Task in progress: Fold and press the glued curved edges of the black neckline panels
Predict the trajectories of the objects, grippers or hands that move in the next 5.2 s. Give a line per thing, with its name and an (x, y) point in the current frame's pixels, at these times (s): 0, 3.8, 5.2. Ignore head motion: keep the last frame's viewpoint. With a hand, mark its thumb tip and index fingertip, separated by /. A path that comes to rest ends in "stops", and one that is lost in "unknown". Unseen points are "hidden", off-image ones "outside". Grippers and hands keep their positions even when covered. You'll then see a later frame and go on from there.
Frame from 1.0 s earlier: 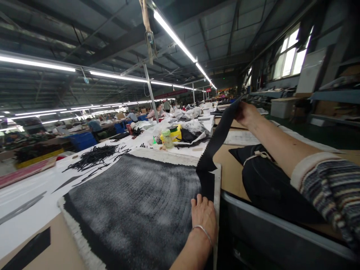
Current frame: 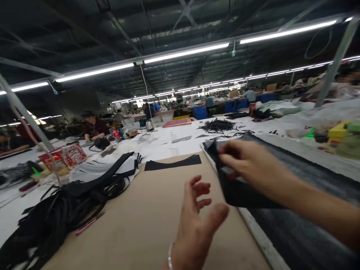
black neckline panel with glued edge: (239, 191) (151, 250) (151, 250)
left hand: (223, 202)/(200, 178) (90, 183)/(93, 180) (141, 252)/(138, 258)
right hand: (223, 155)/(220, 156) (153, 212)/(143, 207) (163, 248)/(164, 256)

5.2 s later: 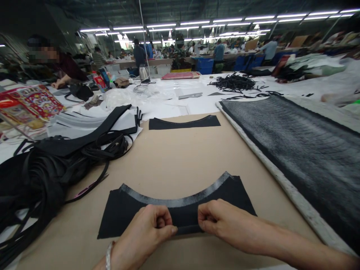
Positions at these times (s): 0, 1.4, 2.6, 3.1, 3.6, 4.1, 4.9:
narrow black fabric strip: (187, 229) (181, 210) (179, 206) (180, 207) (184, 226) (179, 220) (175, 205)
left hand: (176, 228)/(170, 232) (169, 209)/(168, 213) (168, 202)/(170, 210) (167, 205)/(166, 206) (164, 212)/(160, 210) (155, 217)/(151, 226) (156, 201)/(154, 207)
right hand: (205, 225)/(207, 234) (195, 204)/(196, 212) (193, 199)/(195, 208) (196, 200)/(197, 210) (208, 213)/(213, 225) (205, 211)/(210, 223) (194, 199)/(197, 207)

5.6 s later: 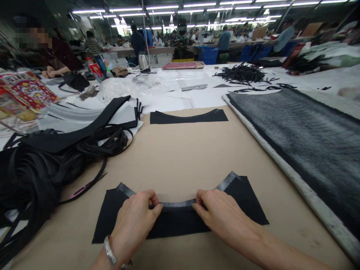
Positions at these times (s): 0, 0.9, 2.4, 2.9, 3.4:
right hand: (199, 202)/(203, 211) (200, 203)/(203, 211) (224, 197)/(224, 201) (221, 195)/(224, 200) (220, 195)/(226, 200)

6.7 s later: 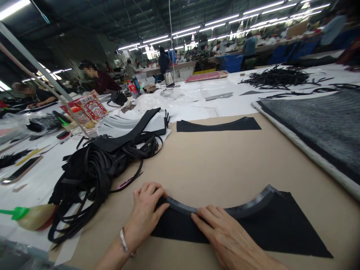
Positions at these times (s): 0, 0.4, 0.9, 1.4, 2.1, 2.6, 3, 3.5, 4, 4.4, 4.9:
narrow black fabric strip: (224, 214) (226, 213) (220, 215) (216, 216) (212, 217) (212, 217) (210, 217) (206, 217) stops
left hand: (166, 202)/(167, 199) (164, 200)/(165, 195) (154, 202)/(159, 198) (153, 210)/(162, 197) (147, 190)/(154, 183) (156, 196)/(160, 191) (157, 193)/(160, 194) (154, 193)/(159, 197) (145, 194)/(158, 196) (143, 205)/(157, 199) (141, 207)/(156, 195)
right hand: (210, 233)/(193, 220) (203, 228)/(185, 213) (191, 226)/(183, 215) (185, 223)/(174, 208) (178, 217)/(171, 210) (167, 201)/(164, 193) (169, 199)/(163, 198) (170, 205)/(163, 204) (165, 208)/(162, 202) (168, 207)/(162, 204) (164, 199)/(154, 196)

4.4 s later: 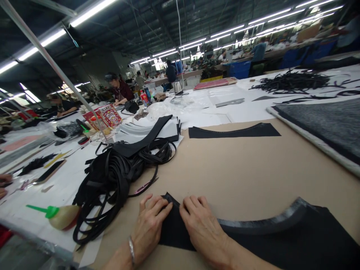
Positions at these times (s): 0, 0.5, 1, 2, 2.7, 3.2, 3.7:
left hand: (163, 212)/(176, 206) (160, 214)/(175, 202) (160, 214)/(175, 202) (158, 215)/(173, 205) (163, 208)/(175, 200) (172, 207)/(180, 199) (189, 217)/(199, 220)
right hand: (187, 215)/(180, 213) (183, 206)/(172, 203) (177, 206)/(168, 202) (187, 194)/(175, 185) (189, 217)/(186, 211) (195, 218)/(193, 213) (202, 219)/(198, 218)

